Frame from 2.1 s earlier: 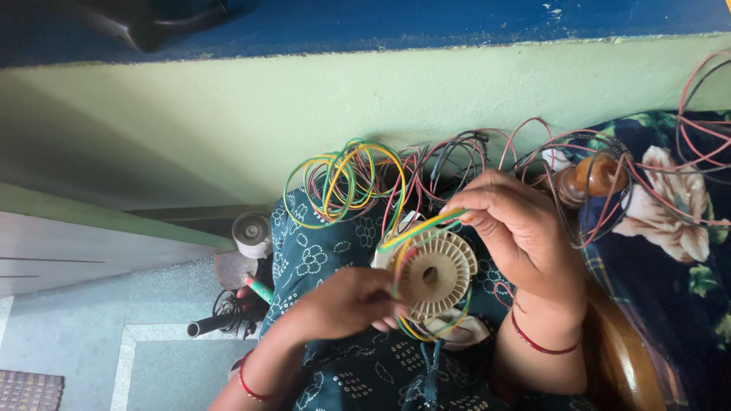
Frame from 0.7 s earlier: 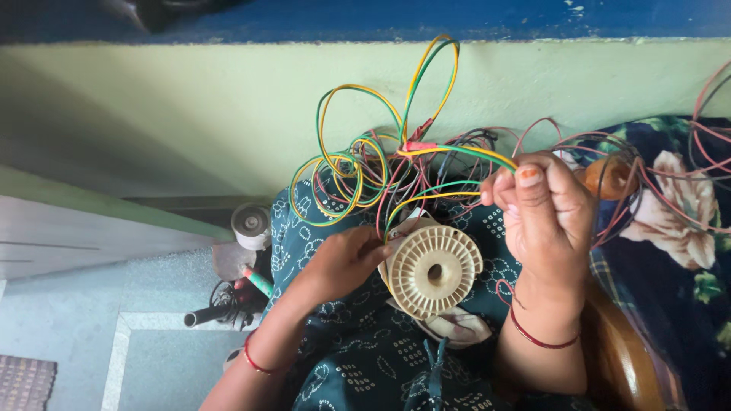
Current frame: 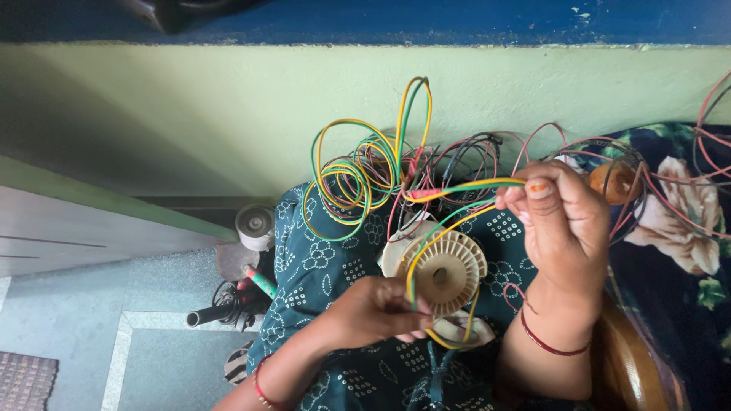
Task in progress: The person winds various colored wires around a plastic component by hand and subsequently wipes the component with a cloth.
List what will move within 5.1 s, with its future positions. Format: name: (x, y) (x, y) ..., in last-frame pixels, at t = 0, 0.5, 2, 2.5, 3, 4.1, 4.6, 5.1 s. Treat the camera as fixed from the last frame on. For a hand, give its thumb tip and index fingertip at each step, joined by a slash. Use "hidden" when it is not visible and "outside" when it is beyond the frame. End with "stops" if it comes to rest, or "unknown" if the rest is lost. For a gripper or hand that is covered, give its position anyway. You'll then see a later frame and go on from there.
cream plastic spool: (435, 271) (435, 271) (446, 269) (444, 264) (444, 264) (448, 257) (449, 278) (445, 280)
long multicolored spliced wire: (377, 177) (387, 171) (397, 212) (386, 183) (395, 181) (388, 174) (385, 182) (369, 186)
left hand: (423, 322)/(428, 316) (476, 225)/(473, 222) (422, 246)/(421, 206) (392, 271)/(399, 266) (460, 245)/(463, 244) (442, 298)/(480, 249) (451, 286)/(440, 240) (395, 292)/(400, 285)
right hand: (536, 186)/(515, 195) (511, 208)/(518, 171) (554, 211)/(543, 208) (501, 163)/(494, 152) (516, 179)/(533, 135) (539, 183)/(524, 183) (556, 196)/(538, 191) (497, 221)/(491, 219)

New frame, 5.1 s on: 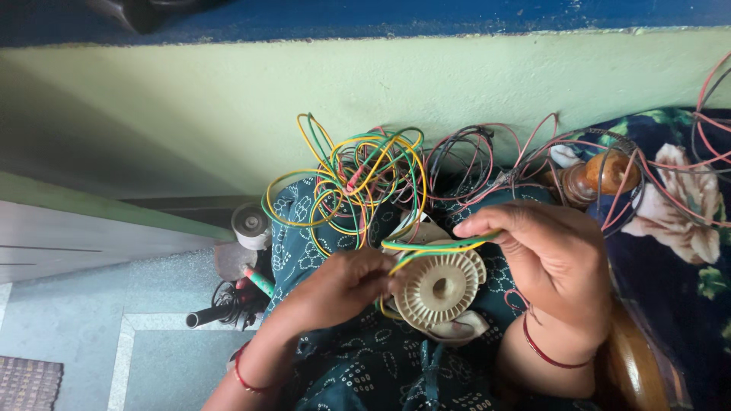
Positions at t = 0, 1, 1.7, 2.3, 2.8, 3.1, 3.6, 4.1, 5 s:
long multicolored spliced wire: (360, 185) (347, 157) (342, 171) (340, 183) (337, 158) (327, 158) (319, 173) (319, 185) (332, 168)
left hand: (391, 290)/(395, 283) (440, 208)/(442, 199) (410, 250)/(416, 228) (443, 325)/(435, 306) (425, 215)/(423, 196) (415, 216)/(411, 188) (400, 243)/(405, 233) (421, 310)/(419, 293) (431, 229)/(430, 192)
right hand: (488, 219)/(483, 216) (493, 245)/(495, 205) (468, 223)/(464, 217) (470, 254)/(466, 242) (489, 240)/(497, 184) (459, 224)/(461, 209) (441, 231)/(441, 217) (445, 252)/(439, 239) (476, 208)/(477, 193)

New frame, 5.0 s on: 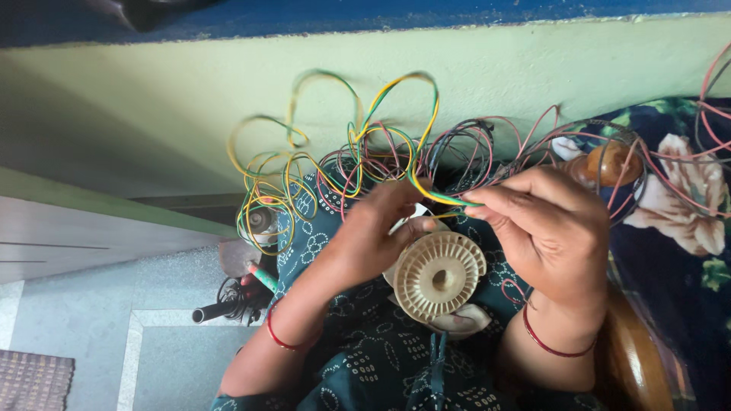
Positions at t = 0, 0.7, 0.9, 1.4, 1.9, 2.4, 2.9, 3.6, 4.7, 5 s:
long multicolored spliced wire: (331, 166) (321, 181) (322, 181) (324, 163) (326, 164) (322, 175) (325, 190) (302, 181) (334, 195) (321, 185)
left hand: (432, 226)/(430, 189) (399, 293)/(401, 281) (438, 309)/(438, 291) (421, 205)/(414, 191) (418, 236)/(422, 219) (402, 298)/(411, 267) (444, 216)/(439, 206) (415, 223)/(412, 210) (459, 243)/(454, 228) (416, 210)/(411, 196)
right hand: (475, 203)/(474, 188) (449, 224)/(443, 210) (462, 228)/(456, 211) (465, 237)/(472, 190) (455, 208)/(451, 198) (443, 238)/(433, 222) (484, 220)/(513, 160) (460, 214)/(454, 201) (500, 221)/(533, 166) (453, 229)/(456, 195)

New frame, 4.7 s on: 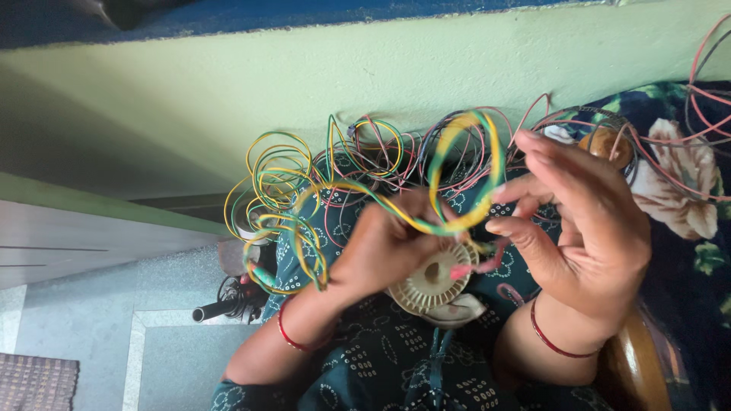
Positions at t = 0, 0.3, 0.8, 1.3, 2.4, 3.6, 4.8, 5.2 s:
long multicolored spliced wire: (326, 194) (311, 185) (295, 198) (298, 204) (294, 197) (298, 186) (296, 194) (301, 193)
left hand: (453, 240)/(447, 225) (408, 208)/(403, 194) (402, 242)/(404, 222) (421, 335)/(411, 313) (399, 236)/(399, 199) (402, 201)/(389, 180) (427, 309)/(419, 303) (415, 215)/(411, 202)
right hand: (491, 218)/(522, 161) (445, 226)/(447, 192) (444, 211)/(437, 199) (435, 244)/(423, 231) (440, 207)/(425, 195) (444, 230)/(440, 197) (427, 237)/(415, 218) (467, 227)/(492, 131)

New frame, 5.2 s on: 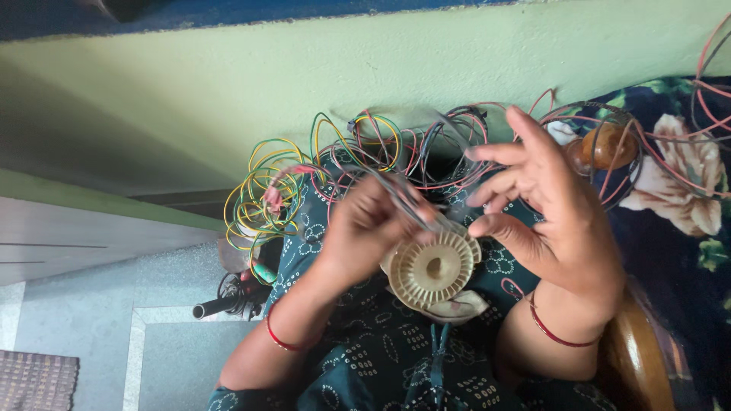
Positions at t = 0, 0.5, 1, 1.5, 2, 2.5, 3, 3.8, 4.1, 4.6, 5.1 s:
cream plastic spool: (431, 266) (431, 266) (431, 266) (433, 259) (435, 259) (431, 258) (412, 214) (398, 220) (413, 208) (413, 208) (436, 230)
long multicolored spliced wire: (303, 188) (291, 162) (297, 194) (312, 204) (312, 205) (307, 194) (287, 175) (286, 181) (297, 186) (301, 185) (323, 178)
left hand: (417, 212)/(413, 199) (279, 153)/(271, 141) (389, 229)/(390, 198) (445, 266)/(457, 237) (451, 269)/(489, 238) (435, 198)/(447, 184) (295, 142)/(303, 133) (327, 170)/(348, 158) (320, 200)/(339, 188) (362, 168)/(358, 143) (419, 215)/(411, 185)
right hand: (471, 223)/(497, 127) (396, 212)/(406, 196) (405, 268)/(401, 264) (522, 171)/(515, 167) (535, 172)/(530, 165) (475, 175)/(497, 125) (419, 242)/(401, 174) (399, 245)/(387, 221) (390, 249)/(395, 224) (484, 239)/(468, 234) (505, 156)/(488, 151)

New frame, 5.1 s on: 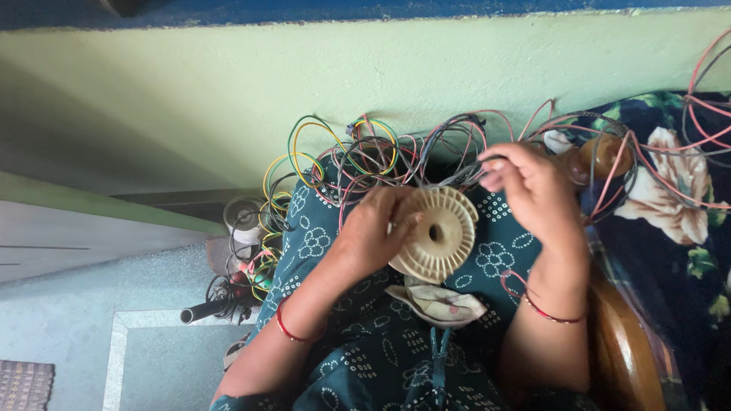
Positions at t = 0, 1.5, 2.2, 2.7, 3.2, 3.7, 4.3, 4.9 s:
cream plastic spool: (432, 234) (432, 217) (420, 260) (328, 126) (355, 20) outside outside outside
long multicolored spliced wire: (320, 183) hidden (293, 161) (221, 173) (204, 149) (205, 133) (218, 123) (214, 119)
off-white cloth: (440, 305) (440, 305) (440, 305) (440, 305) (497, 205) outside outside outside
left hand: (415, 219)/(407, 190) (461, 278)/(441, 196) (397, 295)/(404, 195) (314, 149)/(267, 75) (326, 61)/outside (359, 65)/outside (344, 85)/outside (331, 85)/outside

